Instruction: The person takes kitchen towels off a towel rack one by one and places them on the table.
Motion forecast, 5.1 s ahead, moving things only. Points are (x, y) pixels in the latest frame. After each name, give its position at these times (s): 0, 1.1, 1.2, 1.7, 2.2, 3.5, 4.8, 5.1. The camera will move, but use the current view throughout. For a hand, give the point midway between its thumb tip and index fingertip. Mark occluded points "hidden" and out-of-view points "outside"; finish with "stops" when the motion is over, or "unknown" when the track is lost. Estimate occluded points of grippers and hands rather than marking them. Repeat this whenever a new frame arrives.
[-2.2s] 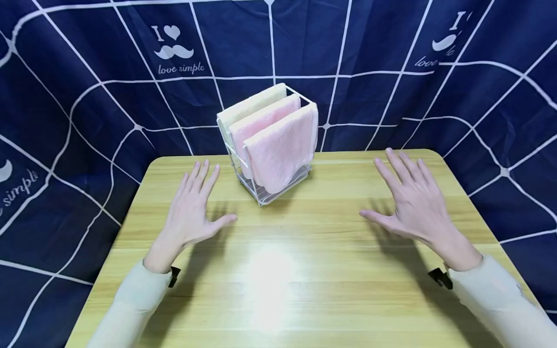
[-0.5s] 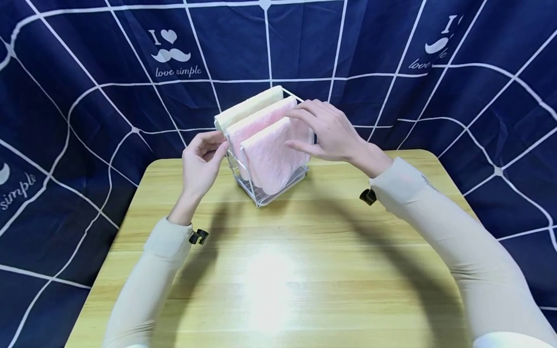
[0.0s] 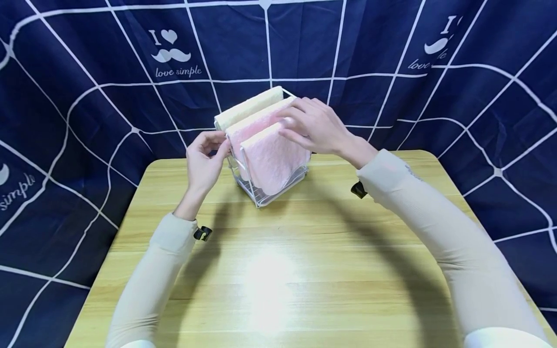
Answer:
pink towel: (277, 154) (277, 154) (277, 154) (276, 152) (277, 149) (299, 130) (345, 137) (350, 146)
right hand: (286, 122) (286, 127) (286, 126) (286, 125) (293, 118) (326, 96) (378, 106) (380, 120)

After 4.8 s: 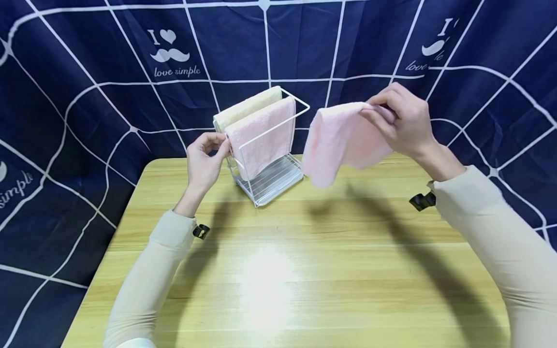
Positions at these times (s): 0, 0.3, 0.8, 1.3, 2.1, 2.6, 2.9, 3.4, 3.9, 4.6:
pink towel: (345, 136) (349, 147) (351, 166) (355, 179) (360, 197) (356, 199) (354, 195) (349, 189) (345, 186) (344, 183)
right hand: (376, 106) (378, 120) (378, 143) (377, 158) (380, 177) (371, 180) (370, 173) (365, 165) (357, 161) (351, 156)

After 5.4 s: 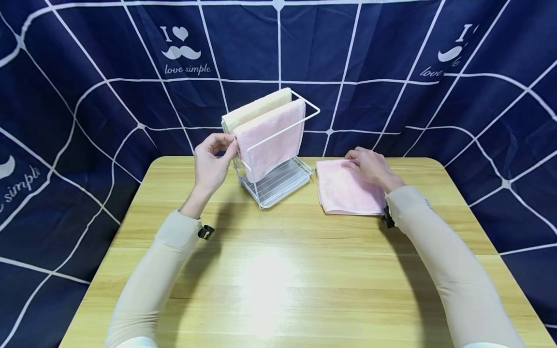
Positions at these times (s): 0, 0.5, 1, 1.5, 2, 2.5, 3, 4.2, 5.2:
right hand: (354, 162) (356, 157) (353, 138) (347, 123) (333, 111) (314, 109) (299, 111) (285, 111) (277, 119)

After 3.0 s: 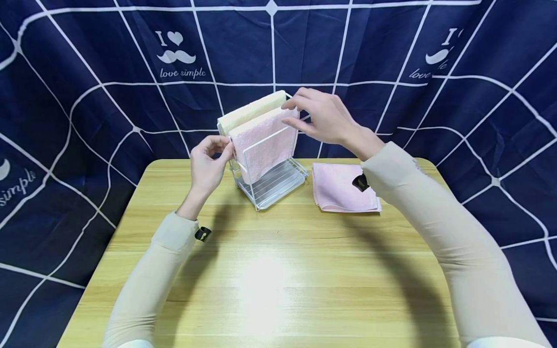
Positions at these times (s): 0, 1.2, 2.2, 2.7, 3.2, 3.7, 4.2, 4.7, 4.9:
right hand: (292, 113) (280, 113) (271, 120) (270, 121) (271, 119) (272, 117) (275, 113) (282, 108) (285, 104)

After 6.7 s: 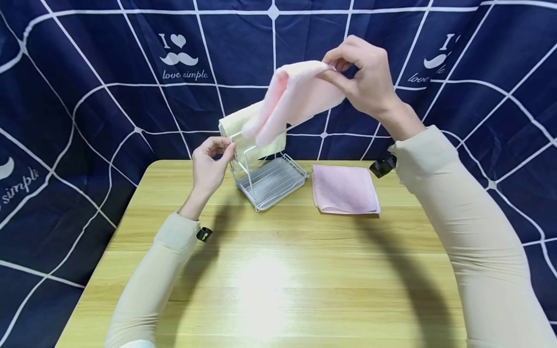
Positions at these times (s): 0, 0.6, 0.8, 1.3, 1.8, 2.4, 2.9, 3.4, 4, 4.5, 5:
pink towel: (295, 96) (317, 97) (327, 97) (355, 110) (377, 130) (390, 154) (396, 164) (409, 171) (426, 183) (440, 193) (444, 204)
right hand: (330, 66) (354, 60) (364, 59) (392, 71) (411, 102) (418, 127) (424, 140) (438, 149) (457, 161) (471, 173) (472, 185)

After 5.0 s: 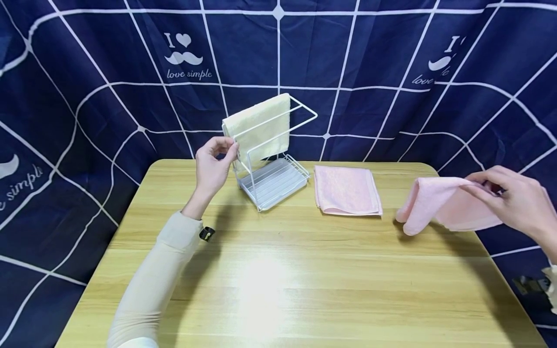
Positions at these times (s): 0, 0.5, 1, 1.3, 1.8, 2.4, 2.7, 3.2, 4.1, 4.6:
pink towel: (448, 202) (438, 206) (433, 201) (428, 197) (420, 194) (416, 193) (414, 193) (412, 194) (408, 194) (406, 195)
right hand: (476, 183) (465, 188) (457, 182) (451, 178) (443, 173) (433, 172) (427, 170) (420, 170) (415, 171) (413, 172)

